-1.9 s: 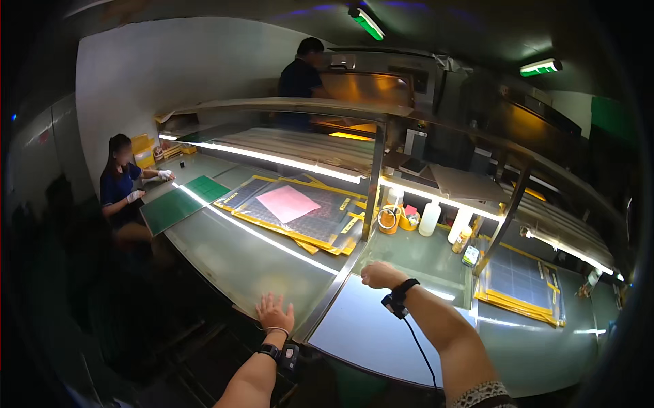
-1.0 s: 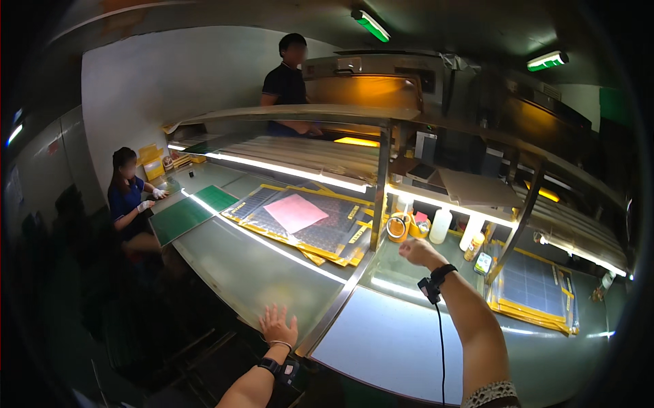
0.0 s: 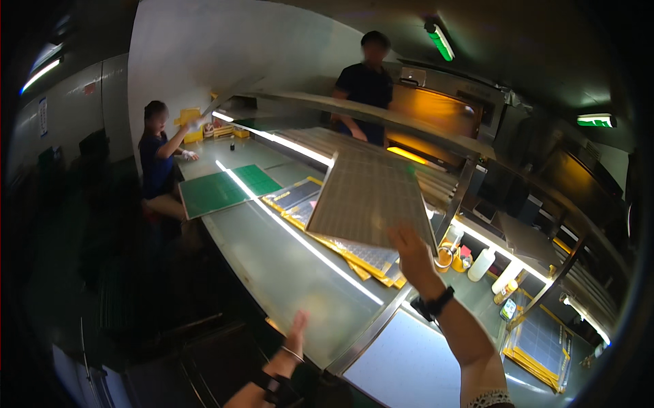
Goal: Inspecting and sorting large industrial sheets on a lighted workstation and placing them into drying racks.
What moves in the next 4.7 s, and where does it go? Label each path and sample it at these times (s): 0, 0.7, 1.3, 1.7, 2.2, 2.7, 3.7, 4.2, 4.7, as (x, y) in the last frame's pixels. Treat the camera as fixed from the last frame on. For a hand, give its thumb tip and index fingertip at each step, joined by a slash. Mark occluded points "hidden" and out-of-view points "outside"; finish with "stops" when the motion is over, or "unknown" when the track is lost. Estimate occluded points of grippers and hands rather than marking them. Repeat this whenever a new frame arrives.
pale blue copper-edged panel: (370, 199) (280, 318) (284, 312) (291, 264) (288, 309) (285, 307) (287, 312) (288, 307) (301, 303)
clear film with bold black pattern: hidden hidden hidden (291, 266) (287, 310) (284, 308) (286, 313) (335, 245) (431, 373)
clear film with fine grey pattern: (370, 199) (280, 319) (284, 313) hidden hidden hidden hidden hidden hidden
left hand: (309, 319)/(305, 307) (251, 348)/(269, 344) (231, 337)/(253, 330) (222, 321)/(247, 317) (270, 340)/(281, 336) (269, 343)/(284, 338) (258, 344)/(279, 339) (268, 339)/(268, 338) (341, 343)/(347, 349)
right hand: (404, 248)/(393, 231) (283, 399)/(277, 382) (278, 371)/(278, 367) (342, 314)/(341, 310) (314, 377)/(321, 371) (293, 386)/(292, 373) (293, 375)/(295, 374) (430, 288)/(431, 289) outside

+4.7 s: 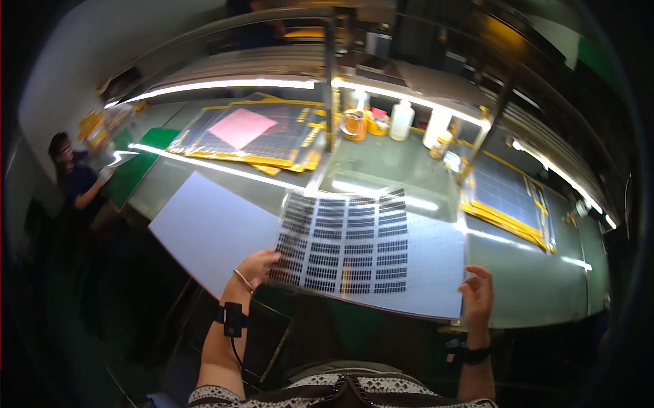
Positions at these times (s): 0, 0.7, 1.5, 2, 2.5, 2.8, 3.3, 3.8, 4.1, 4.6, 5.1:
clear film with bold black pattern: (368, 250) (390, 256) (383, 258) (379, 260) (379, 258) (379, 260) (380, 264) (383, 263) (387, 263) (397, 255) (399, 252)
left hand: (267, 249)/(281, 253) (298, 200)/(299, 205) (305, 215)/(301, 216) (309, 204)/(309, 191) (307, 206)/(317, 197) (313, 206)/(311, 195) (318, 212)/(311, 194) (318, 211)/(311, 194) (321, 210)/(317, 194) (440, 246)/(449, 231) (447, 244)/(454, 228)
right hand: (466, 283)/(471, 277) (455, 320)/(458, 322) (456, 321)/(462, 323) (456, 326)/(463, 327) (457, 326)/(464, 327) (453, 288)/(459, 267) (450, 245)/(458, 229) (452, 246)/(460, 229) (464, 249)/(463, 235) (465, 244)/(463, 232) (464, 242)/(462, 231)

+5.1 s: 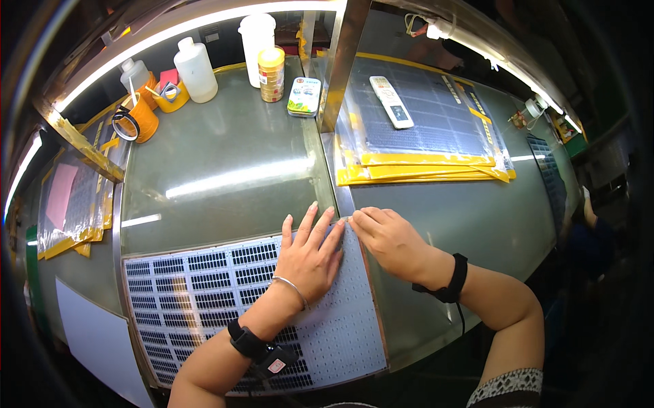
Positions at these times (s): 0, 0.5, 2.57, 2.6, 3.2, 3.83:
pale blue copper-edged panel: (255, 311) (255, 311) (259, 344) (245, 345) stops
pale blue copper-edged panel: (97, 342) (97, 342) (101, 335) (97, 335) (80, 368) (110, 354)
left hand: (337, 254)/(341, 224) (345, 249)/(345, 217) (119, 388)/(117, 374) (120, 391)/(117, 376) outside/(97, 377) (128, 392)/(129, 372)
right hand: (369, 241)/(358, 223) (376, 265)/(364, 242) (230, 321)/(223, 281) (206, 346)/(196, 300) outside (123, 387)/(123, 387)

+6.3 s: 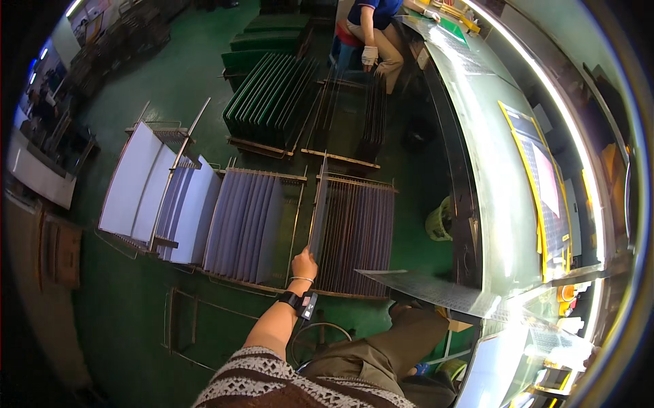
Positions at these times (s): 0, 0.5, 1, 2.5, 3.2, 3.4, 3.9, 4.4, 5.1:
pale blue copper-edged panel: (496, 372) (496, 372) (496, 372) (496, 372) (496, 372) (496, 372) (496, 372) (496, 372) (482, 396)
pale blue copper-edged panel: (318, 212) (321, 226) hidden hidden hidden hidden hidden hidden hidden
clear film with fine grey pattern: hidden hidden (509, 378) (475, 399) (472, 389) (473, 387) (473, 392) (467, 389) (476, 391)
left hand: (312, 254)/(310, 246) (326, 249)/(315, 239) (457, 329)/(462, 326) (505, 325)/(505, 323) (510, 312)/(515, 304) (510, 313)/(519, 304) (508, 324)/(514, 317) (511, 320)/(518, 312) (505, 324)/(517, 303)

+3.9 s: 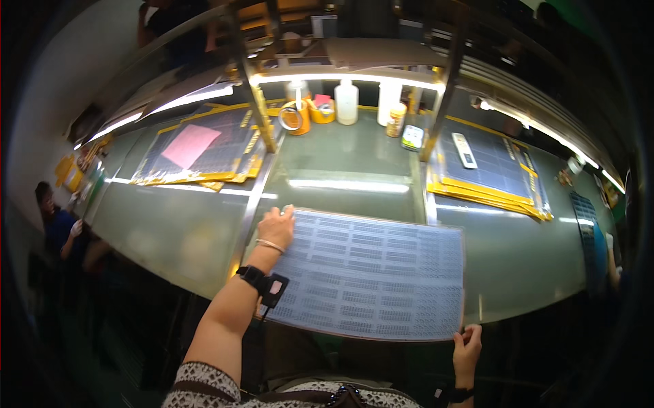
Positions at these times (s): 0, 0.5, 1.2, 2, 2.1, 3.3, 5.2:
pale blue copper-edged panel: (368, 277) (368, 277) (360, 277) (363, 280) (364, 279) (261, 0) hidden
clear film with fine grey pattern: (368, 277) (365, 280) (362, 278) (359, 286) (360, 284) (258, 0) hidden
left hand: (293, 223)/(291, 212) (284, 224)/(281, 209) (287, 232)/(268, 213) (270, 309)/(274, 316) (271, 309)/(274, 316) (188, 271)/(202, 260) outside
right hand: (458, 336)/(464, 332) (455, 249)/(452, 231) (455, 347)/(457, 331) (456, 338)/(451, 339) (455, 339)/(451, 340) (391, 41)/(382, 29) (369, 300)/(372, 290)

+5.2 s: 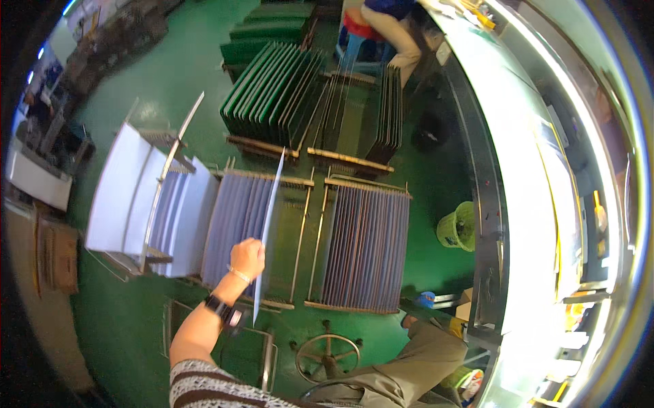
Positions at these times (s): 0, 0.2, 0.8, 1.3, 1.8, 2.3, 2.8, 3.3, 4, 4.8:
pale blue copper-edged panel: (269, 233) (297, 246) (511, 298) (523, 392) (490, 383) (509, 380) stops
panel covered with black-patterned film: hidden hidden hidden hidden hidden hidden (614, 280) (525, 288) (524, 274) (522, 257)
left hand: (263, 247)/(259, 252) (267, 253)/(253, 260) (424, 284)/(411, 287) outside outside (461, 390)/(452, 393) (550, 219)/(556, 248) (477, 283)/(482, 272) (534, 252)/(531, 249) (472, 256)/(490, 266)
right hand: outside (464, 385)/(462, 377) (478, 371)/(495, 343) unknown

